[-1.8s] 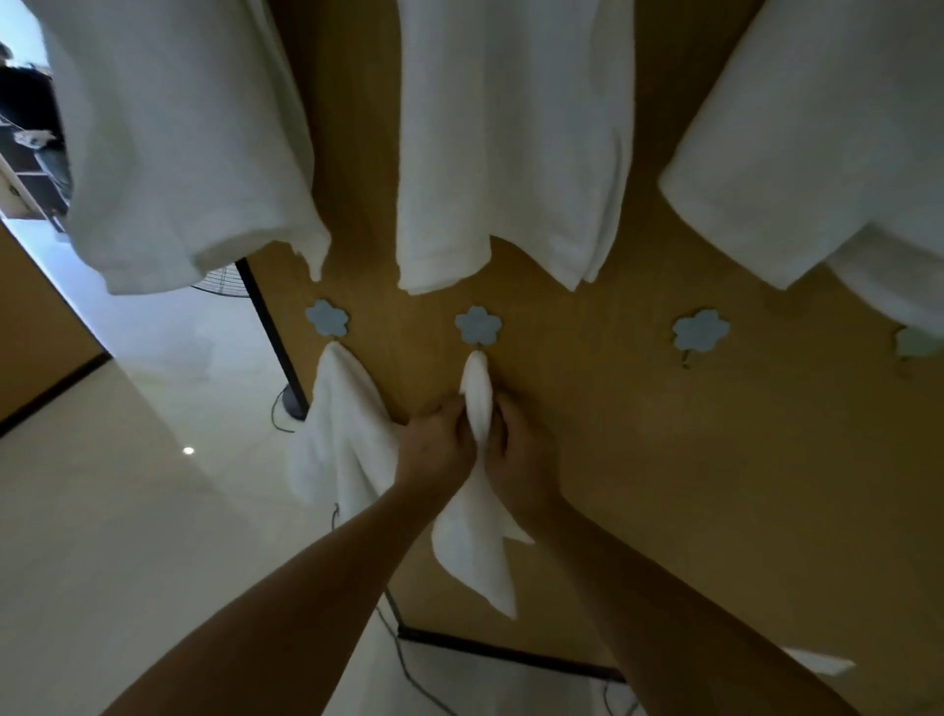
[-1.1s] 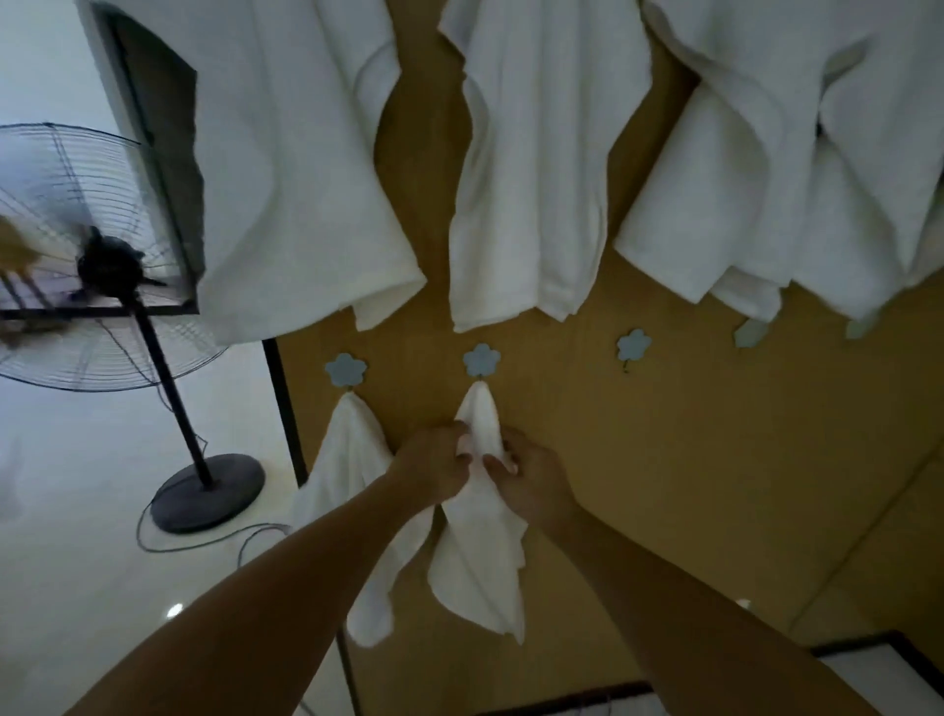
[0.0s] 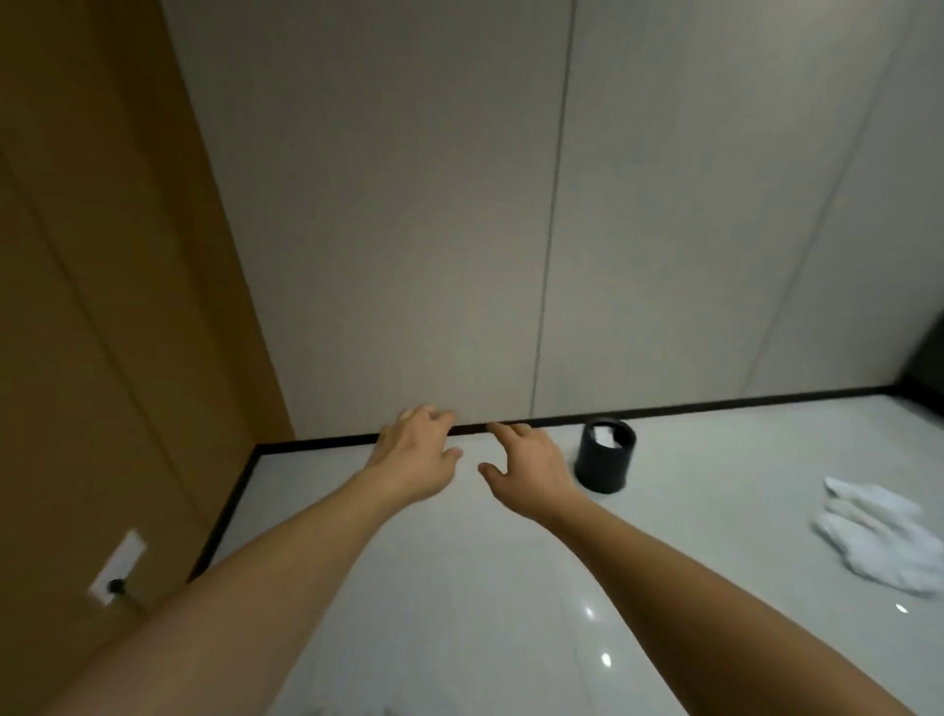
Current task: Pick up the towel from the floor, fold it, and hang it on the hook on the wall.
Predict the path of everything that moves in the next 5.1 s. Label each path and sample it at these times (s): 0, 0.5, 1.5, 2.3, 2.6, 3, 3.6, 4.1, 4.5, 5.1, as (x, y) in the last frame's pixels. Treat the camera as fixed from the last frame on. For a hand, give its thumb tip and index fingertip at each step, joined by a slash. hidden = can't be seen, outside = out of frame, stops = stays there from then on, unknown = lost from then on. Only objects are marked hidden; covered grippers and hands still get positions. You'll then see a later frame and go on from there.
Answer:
white towel: (892, 558) (892, 558) (892, 558) (892, 558) (892, 558) (879, 541) outside outside outside outside
left hand: (460, 439)/(453, 405) (845, 468)/(841, 439) (941, 398)/(943, 391) (901, 468)/(896, 467) (857, 509)/(855, 510) (852, 528)/(850, 530) outside outside outside outside
right hand: (478, 460)/(491, 419) (864, 509)/(883, 482) outside (918, 505)/(925, 517) (866, 542)/(875, 553) (872, 557)/(869, 557) outside outside outside unknown

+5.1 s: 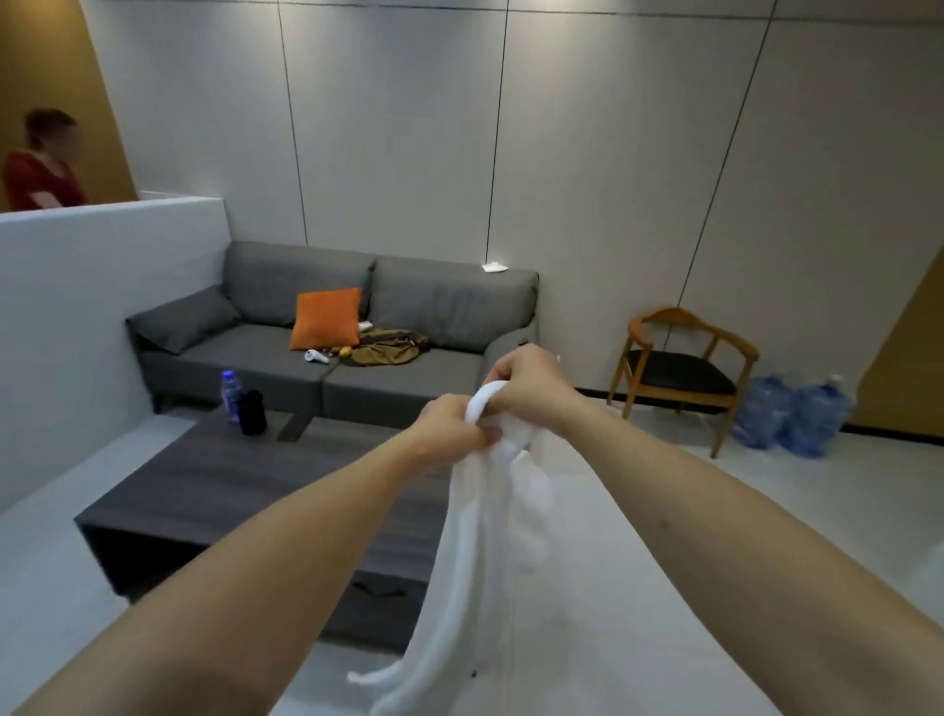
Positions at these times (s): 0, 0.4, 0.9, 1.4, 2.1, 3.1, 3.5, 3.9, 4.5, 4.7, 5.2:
white towel: (475, 554) (441, 442) (427, 379) (384, 345) (284, 347) (302, 344) (380, 389) (455, 429) (433, 442) (420, 453) (408, 486)
left hand: (496, 434)/(498, 424) (467, 348)/(467, 344) (408, 291)/(412, 293) (361, 240)/(362, 242) (191, 242)/(186, 239) (259, 329)/(260, 328) (368, 408)/(364, 405) (429, 439)/(423, 444) (380, 452)/(381, 459) (368, 462)/(357, 470) (454, 526)/(450, 529)
right hand: (481, 408)/(486, 401) (465, 341)/(463, 338) (424, 306)/(417, 308) (403, 299)/(400, 301) (321, 247)/(330, 254) (347, 305)/(340, 308) (419, 357)/(415, 361) (466, 378)/(465, 383) (423, 400)/(425, 402) (405, 411)/(401, 412) (475, 490)/(474, 491)

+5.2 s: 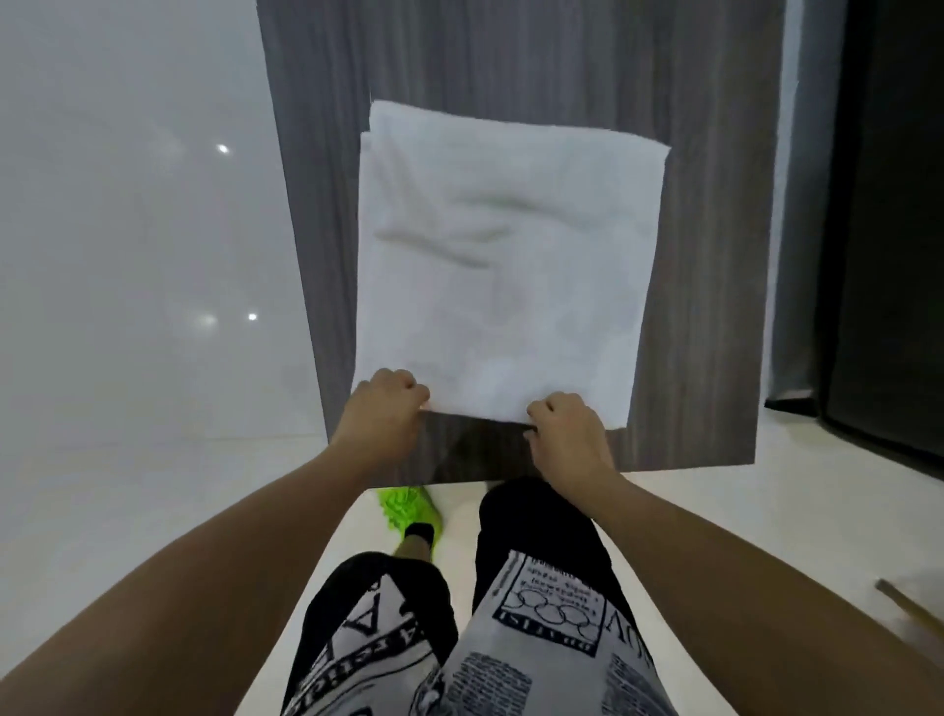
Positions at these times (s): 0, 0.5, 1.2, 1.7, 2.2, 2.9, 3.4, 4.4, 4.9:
white towel: (501, 269) (505, 267) (434, 336) hidden hidden outside outside outside outside
left hand: (407, 418)/(417, 401) (410, 410)/(421, 389) (234, 352)/(237, 328) unknown
right hand: (538, 432)/(539, 427) (579, 428)/(563, 419) (590, 328)/(572, 296) unknown

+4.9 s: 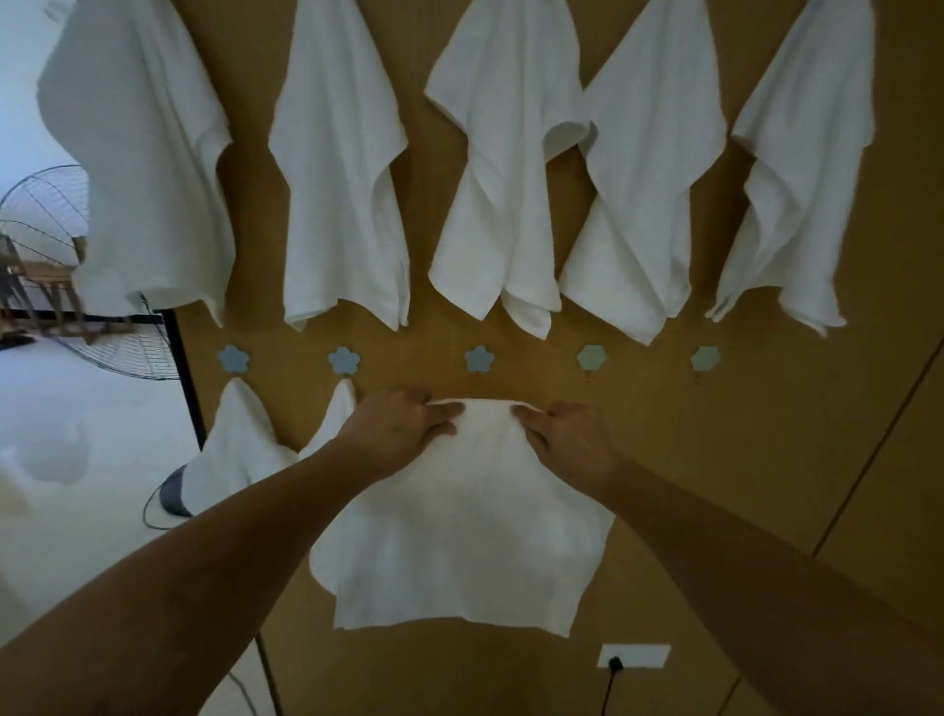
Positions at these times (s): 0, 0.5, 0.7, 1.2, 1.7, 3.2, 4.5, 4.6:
white towel: (465, 524) (467, 451) (476, 454) (492, 469) (497, 466) hidden hidden hidden
left hand: (452, 425)/(461, 404) (449, 406)/(460, 389) (468, 405)/(470, 390) (466, 462)/(457, 432) (362, 565)/(337, 531) unknown
right hand: (529, 432)/(517, 410) (494, 402)/(493, 389) (487, 399)/(487, 391) (491, 441)/(483, 430) (400, 529)/(393, 499) unknown

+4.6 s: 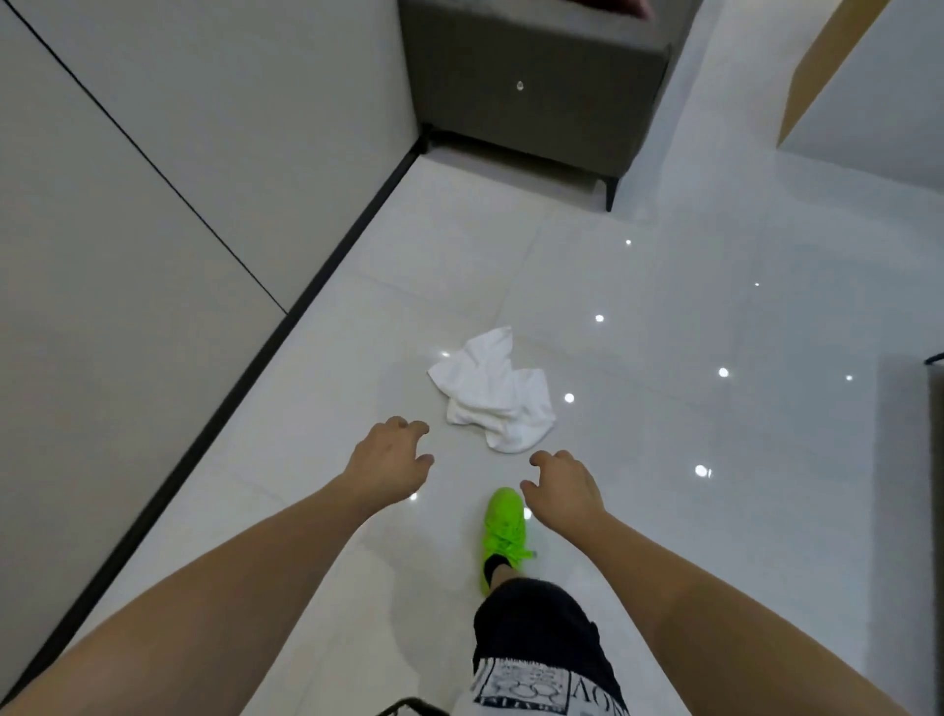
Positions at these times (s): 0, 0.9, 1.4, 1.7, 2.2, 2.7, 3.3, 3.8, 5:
white towel: (500, 396) (500, 397) (495, 384) (522, 366) (702, 210) (943, 306) outside hidden hidden
left hand: (430, 452)/(422, 423) (459, 420)/(457, 416) (477, 374)/(475, 370) (526, 304)/(528, 294) (756, 83)/(758, 113) outside unknown
right hand: (524, 478)/(534, 456) (497, 444)/(497, 443) (510, 396)/(510, 393) (549, 301)/(541, 299) (773, 90)/(788, 100) outside unknown

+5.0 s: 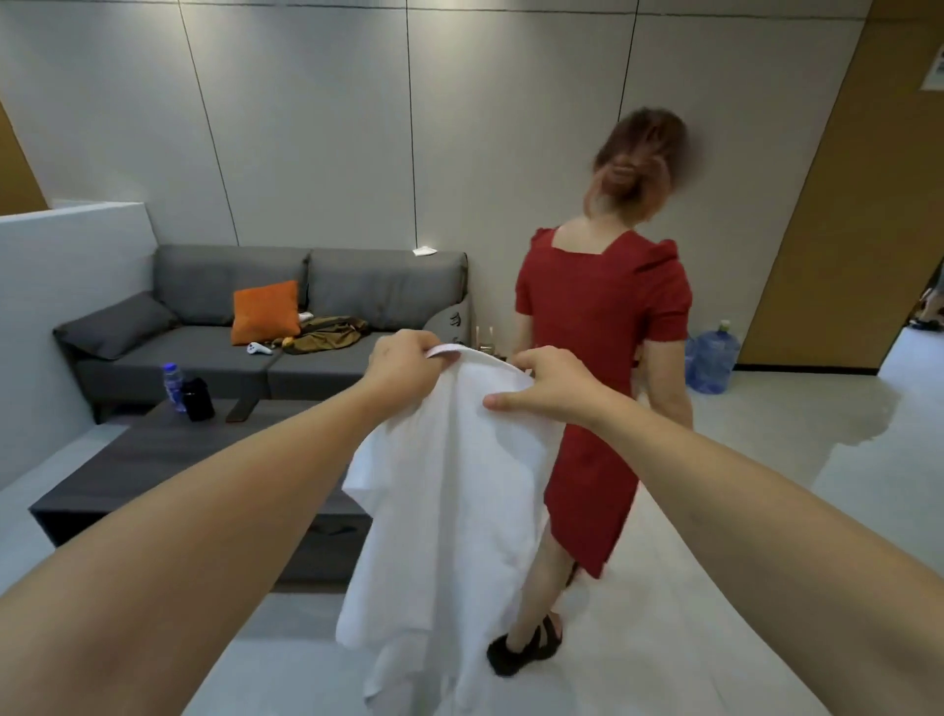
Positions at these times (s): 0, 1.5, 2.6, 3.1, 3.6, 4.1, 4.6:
white towel: (450, 517) (371, 302) (152, 278) (223, 288) (315, 364) (388, 385) (301, 329)
left hand: (448, 347)/(450, 365) (367, 276)/(353, 285) (43, 241)/(46, 244) (182, 316)/(188, 314) (311, 402)/(319, 401) (323, 388)/(325, 390) (206, 296)/(204, 300)
right hand: (483, 397)/(508, 390) (373, 256)/(367, 259) (184, 226)/(174, 223) (262, 280)/(251, 281) (359, 353)/(353, 358) (372, 340)/(373, 344) (274, 272)/(271, 273)

